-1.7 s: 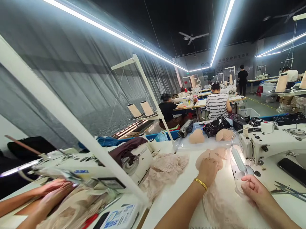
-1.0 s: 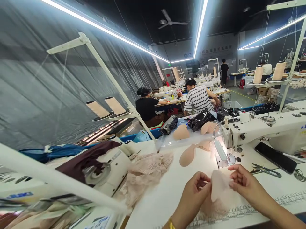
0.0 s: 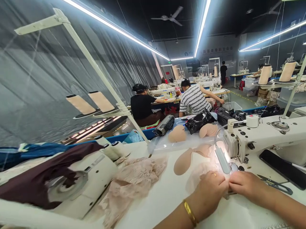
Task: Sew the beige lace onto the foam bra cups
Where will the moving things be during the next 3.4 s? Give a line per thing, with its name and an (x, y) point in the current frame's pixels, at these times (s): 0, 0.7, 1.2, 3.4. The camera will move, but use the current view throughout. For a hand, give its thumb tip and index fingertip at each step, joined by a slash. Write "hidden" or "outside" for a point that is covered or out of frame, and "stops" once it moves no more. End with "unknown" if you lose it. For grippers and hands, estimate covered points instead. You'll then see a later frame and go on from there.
beige lace piece: (203, 175) (200, 178) (201, 178) (219, 198)
beige foam bra cup: (213, 178) hidden hidden (226, 215)
left hand: (218, 192)/(222, 196) (226, 185)/(225, 191) (229, 186)/(226, 190) (217, 209)/(223, 194)
right hand: (232, 185)/(232, 194) (240, 186)/(233, 194) (242, 187)/(231, 188) (236, 199)/(228, 177)

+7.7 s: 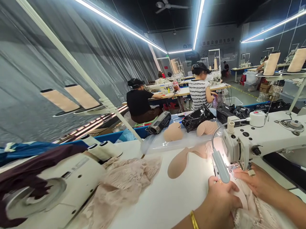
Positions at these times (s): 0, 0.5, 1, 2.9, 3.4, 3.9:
beige lace piece: (249, 209) (241, 206) (239, 197) (235, 183) (232, 182) (232, 183)
beige foam bra cup: (240, 194) (235, 191) (233, 188) (230, 188) (229, 185) (230, 184)
left hand: (236, 219)/(240, 214) (228, 198)/(227, 199) (223, 191)/(225, 189) (222, 191)/(230, 191) (221, 185)/(223, 187) (221, 183)/(223, 186)

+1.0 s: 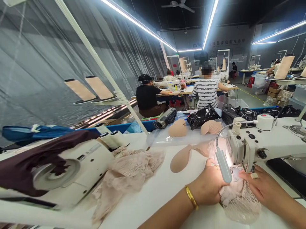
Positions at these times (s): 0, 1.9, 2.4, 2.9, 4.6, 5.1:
beige lace piece: (239, 199) (235, 185) (232, 183) (232, 184) (228, 178) (227, 173)
left hand: (222, 191)/(225, 189) (222, 191)/(230, 192) (221, 185)/(223, 187) (221, 183)/(223, 186) (234, 206)/(227, 201) (229, 188)/(229, 191)
right hand: (250, 181)/(241, 183) (242, 185)/(237, 186) (242, 180)/(236, 181) (245, 180)/(237, 178) (244, 192)/(236, 192) (242, 184)/(234, 184)

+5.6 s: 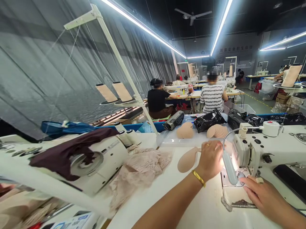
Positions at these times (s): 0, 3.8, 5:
beige lace piece: (225, 159) outside (149, 189)
metal scissors: hidden (282, 202) (305, 226)
left hand: (222, 157)/(225, 156) outside (200, 222)/(200, 222)
right hand: (246, 186)/(239, 183) (280, 198)/(276, 192) (258, 223)/(246, 217)

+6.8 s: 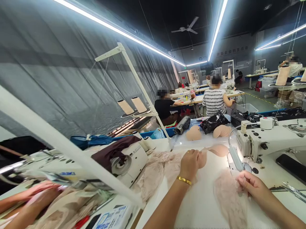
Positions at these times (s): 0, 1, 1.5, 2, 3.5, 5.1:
beige lace piece: (230, 198) (220, 225) (227, 193) (231, 176) (226, 167) (209, 196)
beige foam bra cup: (200, 159) (231, 196) (224, 176) (234, 180) hidden (229, 196)
left hand: (199, 156)/(201, 162) (240, 228)/(237, 191) (220, 183)/(217, 188) (235, 189)/(228, 181) (241, 183)/(242, 180) outside
right hand: (238, 175)/(238, 185) (238, 196)/(238, 207) (238, 190)/(230, 182) (247, 180)/(241, 186) (255, 183)/(247, 184) (235, 183)/(234, 171)

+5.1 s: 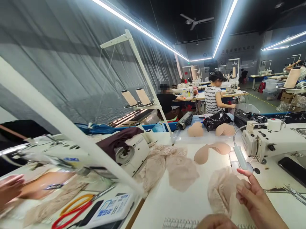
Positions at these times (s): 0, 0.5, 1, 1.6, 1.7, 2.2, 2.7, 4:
beige lace piece: (224, 191) (230, 205) (234, 204) (239, 198) (240, 197) (245, 195) (247, 191) (248, 190)
beige foam bra cup: (232, 194) (235, 207) (237, 206) (244, 203) (243, 202) (247, 188) (248, 184) (245, 179)
left hand: (233, 227)/outside (220, 179)/(237, 190) (222, 178)/(229, 181) (238, 186)/(242, 182) (240, 188)/(245, 183) (242, 204)/(235, 198) (246, 198)/(238, 195) (235, 180)/(235, 183)

